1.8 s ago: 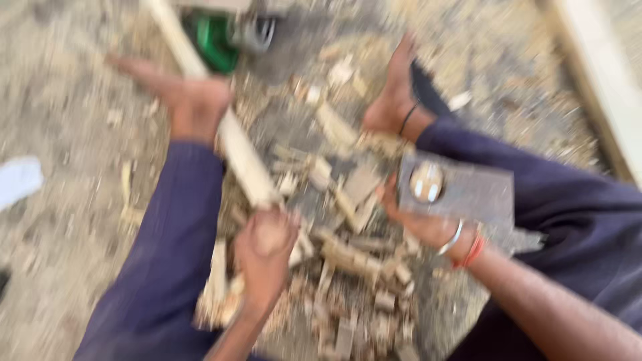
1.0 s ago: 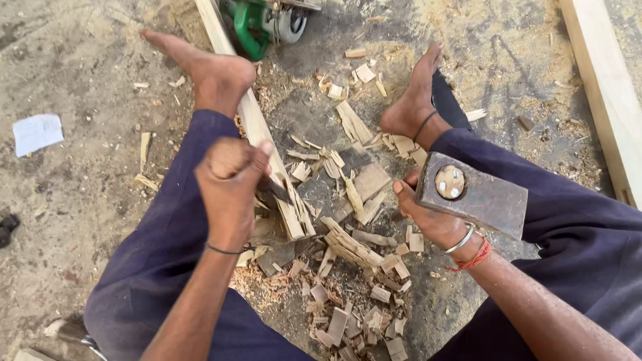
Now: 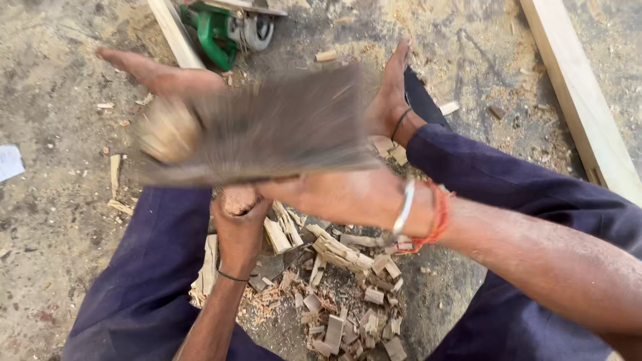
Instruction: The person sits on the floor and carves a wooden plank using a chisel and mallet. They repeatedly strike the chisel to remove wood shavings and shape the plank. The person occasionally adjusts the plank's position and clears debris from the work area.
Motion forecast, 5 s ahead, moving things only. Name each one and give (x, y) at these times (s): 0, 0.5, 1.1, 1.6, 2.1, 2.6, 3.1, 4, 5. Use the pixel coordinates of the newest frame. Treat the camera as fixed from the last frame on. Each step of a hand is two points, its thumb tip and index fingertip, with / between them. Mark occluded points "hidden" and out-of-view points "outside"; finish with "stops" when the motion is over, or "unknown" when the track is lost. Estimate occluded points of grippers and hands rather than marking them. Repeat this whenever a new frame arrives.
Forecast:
wooden-handled chisel: (240, 200) (244, 201) (296, 243) (240, 188) (233, 194) (299, 244) (237, 194) (255, 195) (267, 205)
iron-headed mallet (adze): (256, 128) (269, 133) (370, 184) (389, 153) (229, 126) (299, 170) (351, 141) (355, 109) (380, 151)
left hand: (268, 194)/(246, 186) (274, 196)/(260, 195) (306, 250)/(312, 243) (268, 179)/(262, 185) (259, 191)/(240, 181) (317, 245)/(313, 238) (266, 179)/(254, 184) (285, 197)/(276, 194) (298, 198)/(289, 204)
right hand: (295, 166)/(280, 163) (283, 184)/(288, 174) (337, 213)/(333, 192) (333, 187)/(329, 164) (262, 172)/(268, 163) (326, 201)/(337, 207) (331, 185)/(331, 163) (287, 172)/(284, 156) (338, 197)/(337, 179)

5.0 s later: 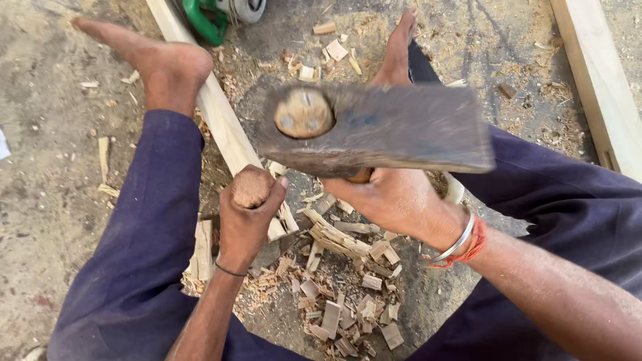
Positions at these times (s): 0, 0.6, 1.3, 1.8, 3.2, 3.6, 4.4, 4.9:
wooden-handled chisel: (252, 189) (254, 186) (263, 186) (253, 177) (252, 184) (257, 182) (218, 175) (275, 174)
iron-headed mallet (adze): (371, 128) (304, 90) (435, 190) (471, 191) (441, 85) (298, 126) (439, 178) (409, 113)
left hand: (285, 181)/(275, 188) (284, 181)/(276, 187) (289, 183)/(273, 179) (270, 163)/(261, 165) (284, 177)/(275, 182) (285, 172)/(276, 169) (265, 162)/(222, 149) (306, 173)/(292, 167)
right hand: (325, 181)/(324, 161) (294, 165)/(327, 170) (366, 183)/(374, 174) (390, 177)/(410, 196) (350, 122)/(342, 149) (308, 175)/(306, 157) (363, 183)/(375, 189) (321, 166)/(332, 148)

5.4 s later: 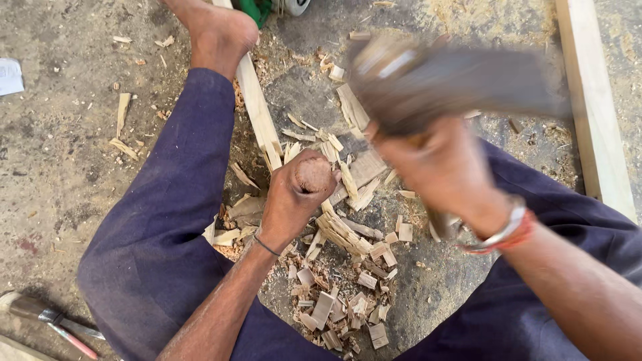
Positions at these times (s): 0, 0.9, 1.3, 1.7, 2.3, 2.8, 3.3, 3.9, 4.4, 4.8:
wooden-handled chisel: (312, 175) (299, 184) (301, 180) (298, 180) (294, 181) (293, 180) (302, 183) (324, 199) (291, 158) (278, 165)
iron-headed mallet (adze): (446, 85) (343, 137) (444, 125) (556, 39) (510, 47) (366, 120) (358, 142) (381, 158) (471, 196) (467, 196)
left hand: (338, 180)/(326, 166) (327, 186)/(318, 171) (323, 186)/(311, 173) (325, 184)/(319, 174) (322, 183)/(315, 177) (320, 186)/(310, 174) (327, 183)/(318, 176) (339, 201)/(335, 191) (320, 159)/(289, 136) (302, 154)/(292, 158)
right hand: (384, 130)/(385, 130) (350, 178)/(352, 164) (345, 164)/(356, 159) (395, 115)/(399, 90) (373, 103)/(381, 123) (356, 179)/(364, 158) (363, 182)/(359, 161) (362, 193)/(362, 172) (398, 180)/(407, 199) (395, 178)/(402, 193)

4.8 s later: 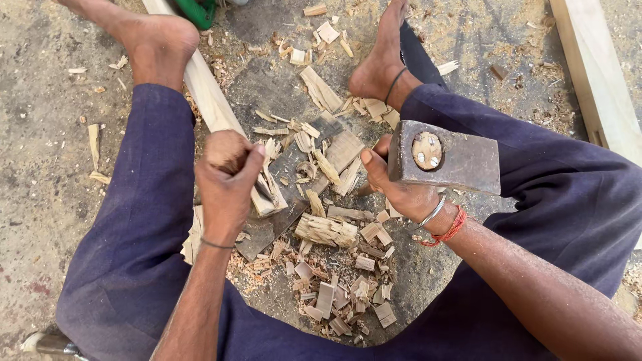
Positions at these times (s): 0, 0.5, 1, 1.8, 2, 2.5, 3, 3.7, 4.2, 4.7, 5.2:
wooden-handled chisel: (239, 165) (233, 162) (220, 167) (230, 163) (234, 179) (241, 183) (245, 164) (238, 179) (234, 178) (229, 171) hidden
iron-headed mallet (adze): (441, 158) (414, 174) (280, 128) outside (240, 146) (247, 154) (333, 115) (427, 170) (423, 167) (406, 162) (258, 167)
left hand: (261, 148)/(252, 154) (253, 148)/(245, 152) (258, 155)/(251, 152) (259, 159)/(254, 161) (262, 168)/(255, 158) (269, 166)/(261, 162) (271, 162)/(260, 162) (271, 175)/(263, 175) (250, 168)/(247, 162) (260, 159)/(249, 166) (275, 179)/(265, 166)
right hand: (362, 154)/(374, 169) (338, 175)/(354, 178) (260, 177)/(261, 153) (190, 100)/(237, 112) (262, 179)/(283, 163) (275, 183)/(290, 157) (316, 169)/(319, 155) (344, 171)/(363, 181) (342, 170)/(359, 182) (339, 171)/(350, 169) (302, 186)/(307, 171)

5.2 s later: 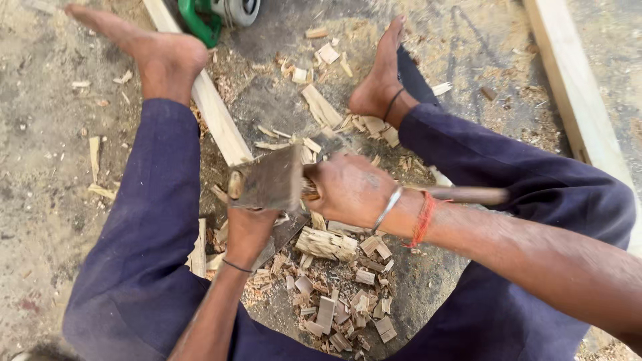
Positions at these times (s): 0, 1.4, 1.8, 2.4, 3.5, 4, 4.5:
wooden-handled chisel: hidden (265, 203) (266, 199) (256, 206) (220, 215) (140, 136) (195, 118)
iron-headed mallet (adze): (271, 180) (298, 168) (320, 166) (298, 182) (444, 176) (442, 131) (395, 109)
pale wooden plank with notched end: (217, 115) (217, 115) (217, 115) (217, 115) (217, 115) (155, 133) (48, 242)
left hand: (284, 192)/(275, 180) (295, 195)/(272, 180) (291, 193)/(277, 180) (287, 199)/(279, 186) (207, 169)/(201, 177) (173, 133)/(150, 128) (219, 120)/(202, 107)
right hand: (314, 199)/(317, 184) (322, 193)/(317, 185) (339, 135)/(341, 129) (327, 204)/(324, 190) (366, 177)/(378, 189) (373, 133)/(386, 150) (340, 128)/(360, 148)

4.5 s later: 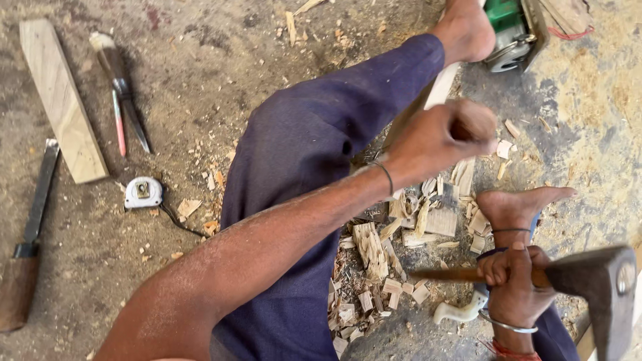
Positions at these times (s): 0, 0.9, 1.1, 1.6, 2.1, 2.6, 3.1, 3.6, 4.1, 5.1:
wooden-handled chisel: (469, 125) (473, 161) (470, 162) (462, 163) (411, 231) (453, 93) (457, 205) (459, 146) (478, 129) (462, 149)
iron-headed mallet (adze): (587, 286) (566, 283) (598, 192) (540, 251) (581, 284) (561, 299) (565, 312) (567, 311) (570, 316) (567, 299)
pale wooden plank with notched end: (433, 95) (433, 95) (433, 95) (433, 95) (433, 95) (397, 171) (431, 115) stops
left hand: (493, 152)/(477, 123) (476, 199)/(468, 174) (470, 201)/(464, 178) (466, 202)/(462, 178) (417, 241)/(432, 227) (489, 109)/(470, 109) (480, 216)/(482, 197) (485, 189)/(479, 170) (500, 154)/(493, 131) (480, 181)/(468, 162)
right hand: (520, 242)/(515, 267) (511, 156)/(487, 178) (491, 190)/(487, 218) (582, 216)/(574, 255) (494, 248)/(490, 276) (500, 257)/(494, 272) (503, 264)/(494, 279) (505, 265)/(498, 283) (507, 269)/(501, 286) (585, 191)/(569, 215)

